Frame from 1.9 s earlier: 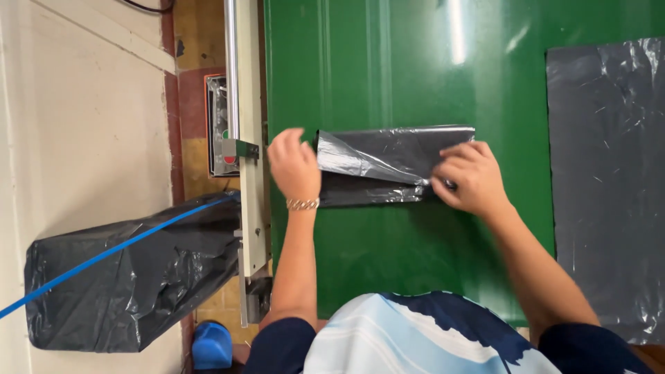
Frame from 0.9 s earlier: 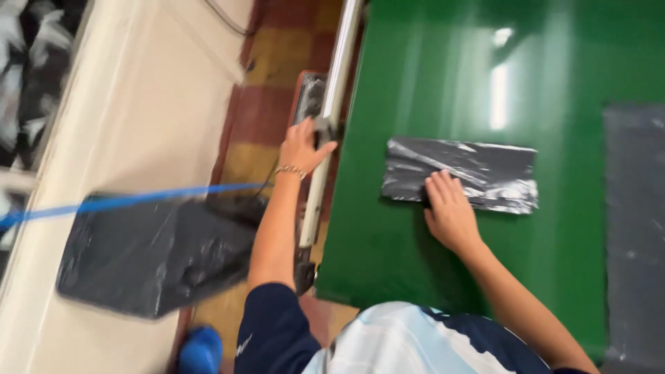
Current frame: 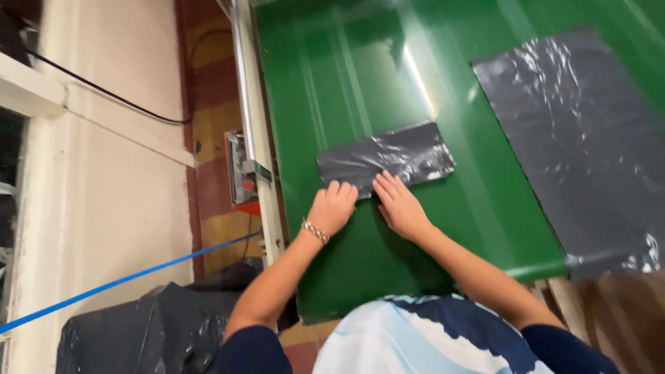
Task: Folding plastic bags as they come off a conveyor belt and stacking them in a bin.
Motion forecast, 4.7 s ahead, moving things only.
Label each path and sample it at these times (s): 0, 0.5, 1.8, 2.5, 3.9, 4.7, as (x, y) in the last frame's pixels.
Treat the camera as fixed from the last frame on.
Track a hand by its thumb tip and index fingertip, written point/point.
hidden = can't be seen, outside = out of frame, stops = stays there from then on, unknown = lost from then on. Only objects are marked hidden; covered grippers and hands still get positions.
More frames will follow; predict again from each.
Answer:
black plastic bag: (386, 160) (399, 190) (382, 206) stops
black plastic bag: (582, 151) (582, 151) (567, 163) (570, 149) (531, 147) (539, 156)
left hand: (354, 206)/(353, 190) (389, 243)/(382, 238) (580, 266)/(613, 249) (648, 202)/(643, 196) (473, 113)/(476, 116) (564, 136)/(562, 104)
right hand: (379, 207)/(373, 181) (387, 241)/(380, 218) (646, 256)/(632, 256) outside (648, 113)/(649, 109) (572, 134)/(572, 103)

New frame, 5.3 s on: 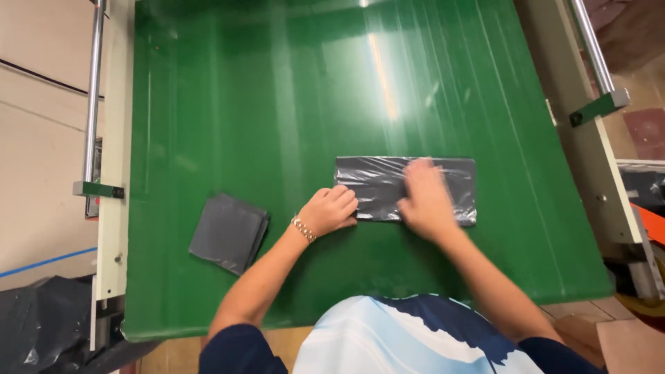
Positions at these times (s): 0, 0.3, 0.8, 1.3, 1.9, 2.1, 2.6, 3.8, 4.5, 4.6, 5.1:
black plastic bag: (405, 189) (409, 206) (426, 205) (437, 214) (241, 247) (218, 241) (228, 237) outside outside outside outside
left hand: (360, 221)/(355, 201) (388, 255)/(378, 250) (403, 192)/(393, 189) (414, 186)/(413, 186) (213, 237)/(208, 237) (193, 232)/(186, 237) (216, 223)/(200, 221) outside outside outside outside
right hand: (402, 201)/(407, 168) (380, 257)/(376, 238) (447, 215)/(431, 213) (472, 232)/(493, 214) (254, 231)/(255, 227) (227, 227)/(228, 221) (228, 222)/(231, 208) outside outside outside outside

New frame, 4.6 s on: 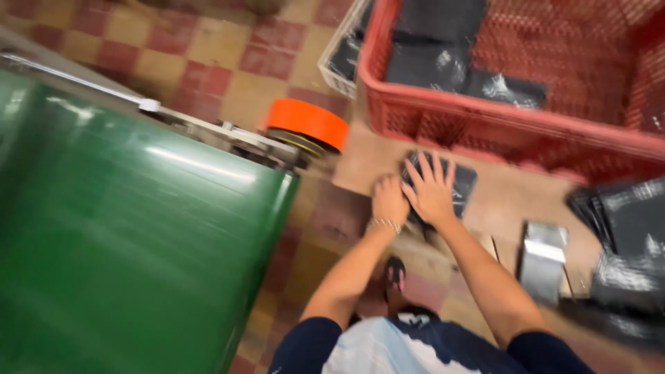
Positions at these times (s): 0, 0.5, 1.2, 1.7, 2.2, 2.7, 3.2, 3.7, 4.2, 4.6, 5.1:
black plastic bag: (439, 189) (414, 211) hidden hidden hidden hidden hidden hidden hidden hidden hidden
left hand: (403, 189)/(399, 179) (372, 263)/(368, 250) outside outside (199, 373)/(196, 368) outside outside outside outside outside (156, 356)/(108, 366)
right hand: (403, 185)/(407, 161) (396, 192)/(403, 161) (255, 295)/(248, 281) (197, 329)/(188, 309) (217, 324)/(196, 311) (222, 250)/(214, 240) (225, 244)/(218, 235) (220, 247)/(214, 238) (219, 248)/(214, 239) (227, 247)/(219, 236) (222, 255)/(187, 245)

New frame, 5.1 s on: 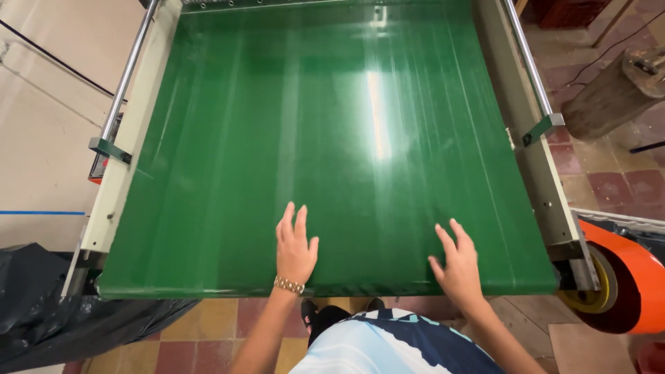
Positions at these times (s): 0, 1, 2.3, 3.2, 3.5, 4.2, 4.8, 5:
black plastic bag: outside outside (383, 203) (379, 201) (379, 159) (380, 163) (378, 166) (380, 176)
left hand: (314, 239)/(302, 208) (331, 220)/(325, 186) (374, 242)/(375, 242) (392, 268)/(405, 227) (333, 146)/(365, 169) (343, 121)/(326, 120) (315, 125)/(349, 136) (307, 153)/(320, 158)
right hand: (433, 258)/(437, 227) (439, 245)/(432, 215) (445, 250)/(448, 257) (403, 274)/(406, 281) (416, 165)/(410, 170) (406, 117)/(415, 100) (423, 149)/(427, 144) (428, 173)/(430, 170)

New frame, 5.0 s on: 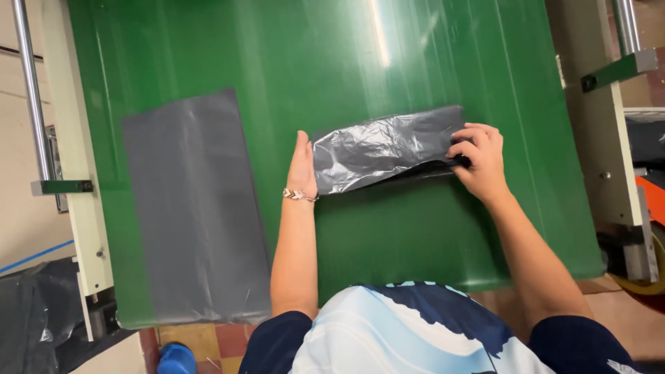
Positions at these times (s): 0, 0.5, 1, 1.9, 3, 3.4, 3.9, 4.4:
black plastic bag: (387, 151) (387, 161) (384, 160) (425, 175) (412, 173) stops
black plastic bag: (192, 208) (192, 208) (192, 208) (192, 208) (187, 195) (218, 162) (231, 157) (204, 187)
left hand: (293, 139)/(310, 137) (397, 152)/(384, 123) (346, 208)/(333, 171) (397, 155)/(382, 157) (118, 215)/(172, 235) (149, 155)/(149, 156) (133, 159)/(120, 154) (122, 183)/(131, 175)
right hand: (448, 157)/(451, 157) (367, 155)/(376, 122) (423, 148)/(437, 110) (444, 199)/(449, 197) (218, 236)/(216, 226) (209, 114)/(229, 108) (222, 111)/(236, 97) (224, 203)/(206, 205)

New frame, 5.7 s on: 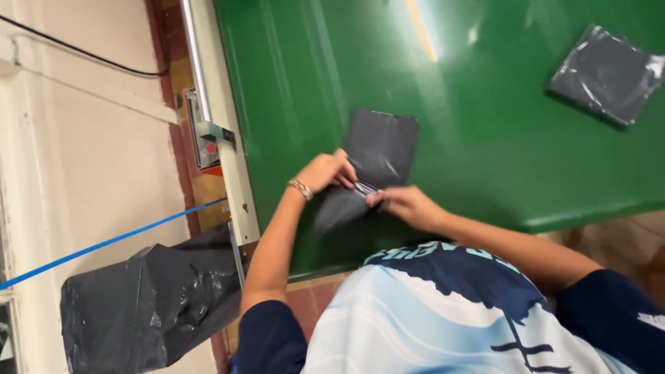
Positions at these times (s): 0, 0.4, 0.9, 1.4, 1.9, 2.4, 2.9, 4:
black plastic bag: (372, 166) (374, 147) (419, 147) (615, 71) (596, 83) outside outside outside
left hand: (341, 152)/(356, 178) (346, 140)/(336, 149) (411, 136)/(405, 129) (594, 44)/(573, 49) (589, 59)/(560, 51) outside outside outside
right hand: (380, 207)/(369, 199) (395, 150)/(392, 150) (445, 162)/(456, 138) (664, 73)/outside (643, 88)/outside outside outside outside

